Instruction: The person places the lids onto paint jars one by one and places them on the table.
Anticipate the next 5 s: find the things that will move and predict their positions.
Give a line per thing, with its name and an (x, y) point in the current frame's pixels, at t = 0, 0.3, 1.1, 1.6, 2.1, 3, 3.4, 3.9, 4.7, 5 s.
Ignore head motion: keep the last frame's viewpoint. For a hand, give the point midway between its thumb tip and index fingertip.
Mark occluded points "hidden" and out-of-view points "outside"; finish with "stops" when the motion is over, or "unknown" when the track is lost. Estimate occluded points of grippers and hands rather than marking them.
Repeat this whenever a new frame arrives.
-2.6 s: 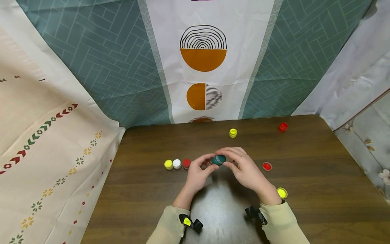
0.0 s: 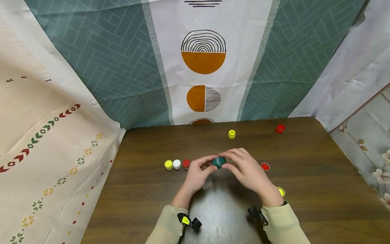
teal paint jar: (217, 163) (218, 165) (217, 163) (217, 163) (216, 165) (198, 165) stops
teal jar lid: (221, 161) (222, 163) (221, 161) (221, 162) (219, 163) (198, 163) stops
left hand: (217, 162) (219, 166) (217, 163) (217, 165) (217, 165) (198, 165) (198, 165) (201, 159) (225, 137) (229, 134)
right hand: (220, 162) (221, 165) (219, 162) (219, 163) (218, 163) (238, 161) (241, 160) (251, 155) (264, 156) (263, 158)

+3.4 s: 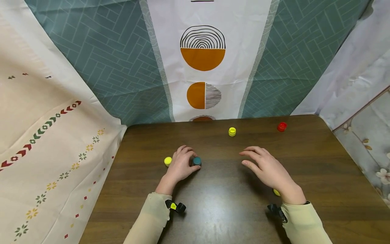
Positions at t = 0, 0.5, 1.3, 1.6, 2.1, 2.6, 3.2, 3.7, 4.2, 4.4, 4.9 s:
yellow paint jar: (232, 132) (232, 132) (232, 132) (232, 132) (233, 132) (232, 131) (219, 143) (207, 149) (204, 148) (205, 149) (210, 153)
yellow jar lid: (277, 192) (277, 192) (277, 192) (277, 192) (277, 192) (277, 192) (277, 192) (277, 192) (278, 188) (272, 180) (239, 159)
left hand: (197, 163) (200, 157) (225, 135) (230, 132) (231, 131) (231, 131) (220, 143) (207, 150) (203, 149) (204, 150) (208, 155)
right hand: (240, 159) (250, 153) (263, 155) (263, 157) (263, 158) (267, 159) (273, 180) (273, 190) (273, 190) (266, 182) (238, 161)

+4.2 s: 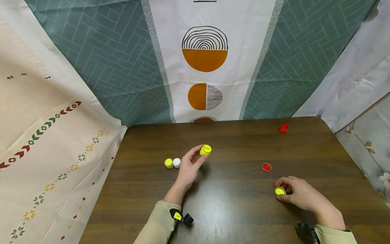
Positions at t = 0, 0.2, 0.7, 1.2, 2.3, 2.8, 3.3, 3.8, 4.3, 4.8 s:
yellow paint jar: (205, 150) (206, 151) (212, 156) (216, 160) (215, 162) stops
yellow jar lid: (280, 191) (274, 184) (241, 162) (221, 156) (220, 161) stops
left hand: (204, 151) (205, 152) (210, 157) (214, 160) (214, 162) stops
right hand: (274, 192) (268, 184) (240, 164) (218, 157) (218, 161) (221, 165) (220, 156) (218, 163) stops

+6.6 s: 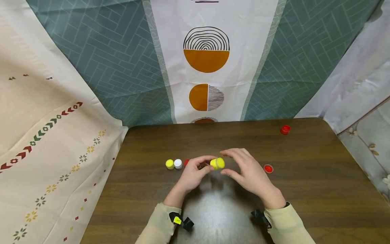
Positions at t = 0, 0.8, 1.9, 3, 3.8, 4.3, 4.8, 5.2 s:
yellow paint jar: (215, 164) (216, 166) (216, 167) (203, 163) (207, 168) stops
yellow jar lid: (221, 163) (221, 164) (221, 164) (204, 160) (207, 165) stops
left hand: (215, 164) (215, 166) (216, 168) (204, 163) (207, 167) (206, 168) (208, 165) (211, 163)
right hand: (220, 164) (219, 166) (219, 166) (243, 156) (259, 156) (262, 157) (288, 139) (291, 132)

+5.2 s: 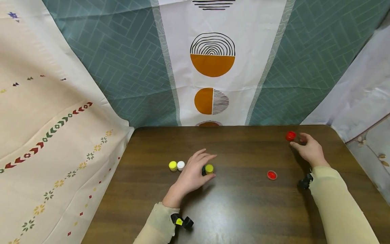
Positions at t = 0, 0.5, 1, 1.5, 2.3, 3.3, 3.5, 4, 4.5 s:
red paint jar: (291, 136) (290, 136) (290, 137) (305, 139) (311, 152) (253, 169) (239, 173) (236, 172) (236, 169)
red jar lid: (272, 175) (272, 175) (272, 175) (272, 175) (274, 177) (226, 159) (227, 161) (230, 165) (231, 164)
left hand: (214, 166) (216, 167) (218, 168) (244, 170) (275, 180) (228, 159) (229, 163) (232, 166) (233, 166)
right hand: (296, 138) (291, 135) (292, 136) (303, 139) (307, 152) (251, 170) (238, 174) (233, 174) (234, 173)

